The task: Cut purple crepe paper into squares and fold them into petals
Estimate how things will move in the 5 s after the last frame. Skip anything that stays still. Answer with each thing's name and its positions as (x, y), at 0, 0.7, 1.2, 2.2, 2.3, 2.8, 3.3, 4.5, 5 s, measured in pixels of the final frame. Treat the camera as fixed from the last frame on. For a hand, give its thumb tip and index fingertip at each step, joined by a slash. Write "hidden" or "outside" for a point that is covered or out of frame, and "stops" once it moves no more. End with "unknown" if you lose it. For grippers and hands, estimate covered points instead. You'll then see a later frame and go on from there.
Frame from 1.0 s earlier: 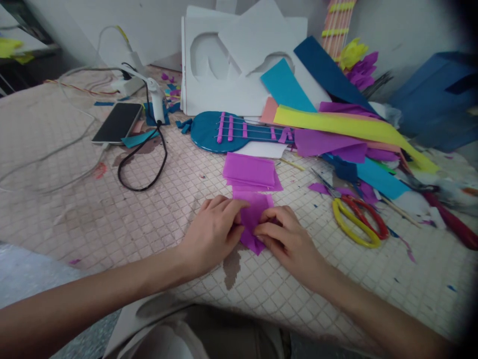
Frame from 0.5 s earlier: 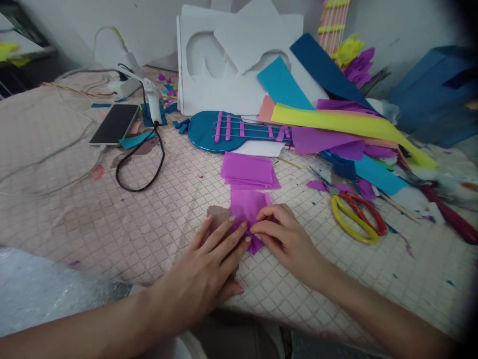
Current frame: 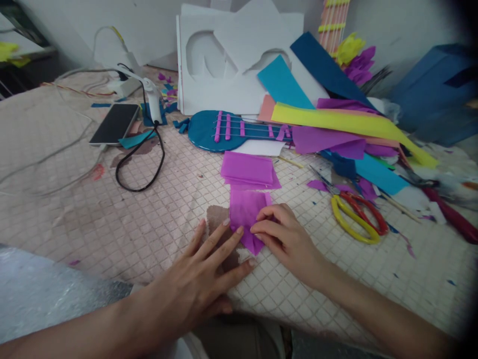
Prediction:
left hand: (227, 293)/(253, 262) (221, 240)/(234, 224) (239, 234)/(233, 231) (236, 221)/(235, 219) (235, 220)/(236, 216) (241, 269)/(257, 258) (237, 273)/(255, 255) (255, 287)/(260, 256) (242, 234)/(250, 229)
right hand: (260, 232)/(251, 235) (261, 232)/(251, 235) (260, 231)/(252, 236) (261, 231)/(251, 236) (261, 231)/(251, 236) (262, 231)/(253, 230) (262, 230)/(260, 233) (280, 231)/(273, 230) (266, 242)/(259, 242)

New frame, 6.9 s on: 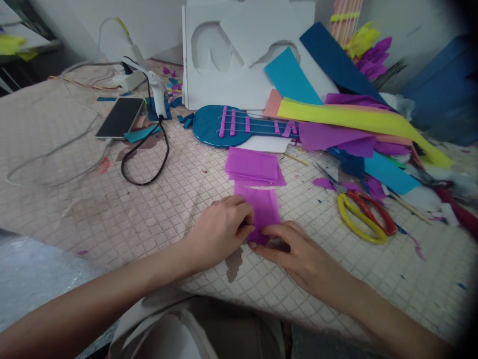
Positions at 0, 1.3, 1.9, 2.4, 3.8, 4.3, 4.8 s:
purple crepe paper square: (258, 214) (255, 214) (255, 212) (255, 212) (255, 213) (256, 208) (255, 205)
left hand: (247, 223)/(248, 227) (235, 266)/(250, 248) (247, 267)/(265, 248) (247, 269)/(263, 247) (239, 289)/(264, 251) (265, 263)/(273, 249) (263, 257)/(267, 245)
right hand: (279, 255)/(252, 248) (278, 253)/(255, 249) (272, 256)/(255, 251) (282, 256)/(254, 249) (285, 244)/(268, 232) (281, 226)/(269, 222) (270, 191)/(269, 187)

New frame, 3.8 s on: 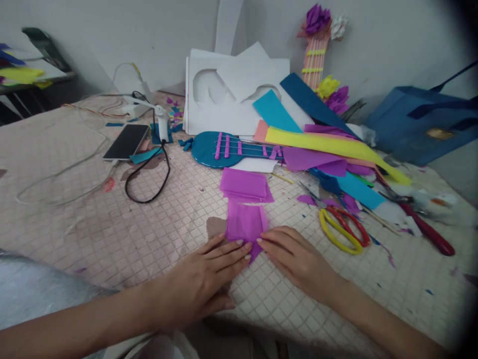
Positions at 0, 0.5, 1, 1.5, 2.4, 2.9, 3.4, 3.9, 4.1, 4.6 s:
purple crepe paper square: (246, 227) (247, 223) (246, 221) (253, 238) (253, 248) (258, 255) (260, 232) (260, 232) (258, 237) (249, 241)
left hand: (232, 302)/(255, 263) (255, 274)/(262, 260) (254, 269)/(257, 257) (236, 213)/(237, 205) (227, 220)/(236, 215) (232, 224)/(242, 214) (233, 227)/(241, 219) (249, 274)/(264, 254) (244, 258)/(249, 263) (230, 256)/(238, 260)
right hand: (273, 256)/(258, 245) (269, 239)/(258, 236) (260, 207)/(258, 204) (276, 223)/(273, 214) (254, 218)/(251, 219) (264, 226)/(261, 226) (281, 230)/(282, 222) (285, 253)/(282, 245) (281, 265)/(276, 251) (282, 268)/(265, 261)

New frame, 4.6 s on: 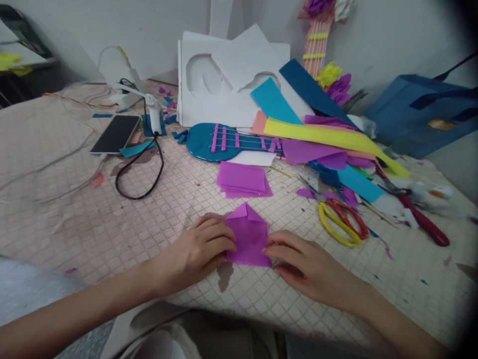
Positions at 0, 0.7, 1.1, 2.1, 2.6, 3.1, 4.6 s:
left hand: (229, 253)/(237, 257) (228, 250)/(233, 256) (234, 251)/(238, 256) (236, 240)/(244, 234) (239, 239)/(245, 235) (240, 239)/(246, 236) (233, 270)/(244, 253)
right hand: (281, 264)/(264, 257) (273, 252)/(262, 253) (267, 248)/(261, 251) (261, 241)/(261, 246) (259, 240)/(260, 244) (259, 240)/(259, 244) (257, 247)/(250, 247)

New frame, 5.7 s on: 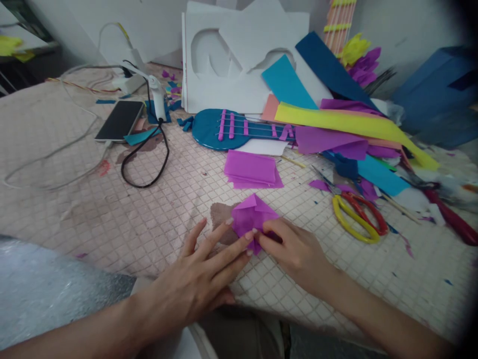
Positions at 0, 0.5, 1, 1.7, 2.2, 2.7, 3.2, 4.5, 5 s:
left hand: (236, 296)/(251, 259) (235, 265)/(248, 246) (241, 274)/(254, 255) (240, 279)/(252, 259) (247, 293)/(259, 260) (248, 294)/(259, 260) (244, 283)/(253, 249) (250, 275)/(265, 244) (247, 267)/(263, 238)
right hand: (269, 240)/(258, 241) (268, 239)/(257, 238) (265, 234)/(259, 230) (264, 234)/(260, 231) (264, 234)/(260, 231) (281, 235)/(272, 230) (272, 266)/(255, 249) (275, 270)/(255, 257) (273, 275)/(257, 253)

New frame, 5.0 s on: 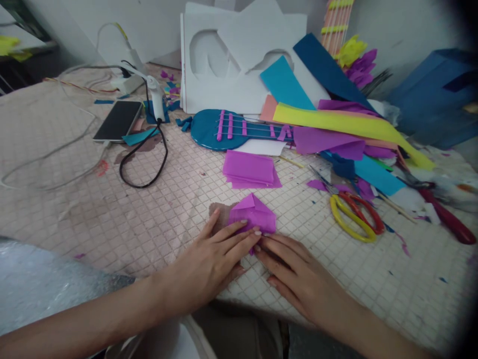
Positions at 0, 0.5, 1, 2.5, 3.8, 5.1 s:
purple crepe paper square: (252, 217) (252, 217) (252, 218) (256, 221) (258, 232) (260, 228)
left hand: (245, 267)/(261, 238) (245, 270)/(260, 240) (245, 272)/(263, 246) (240, 252)/(250, 233) (246, 248)/(245, 251) (244, 242)/(243, 247)
right hand: (271, 274)/(255, 252) (275, 275)/(257, 256) (278, 266)/(265, 241) (281, 222)/(270, 219) (281, 250)/(273, 252) (278, 244)/(277, 249)

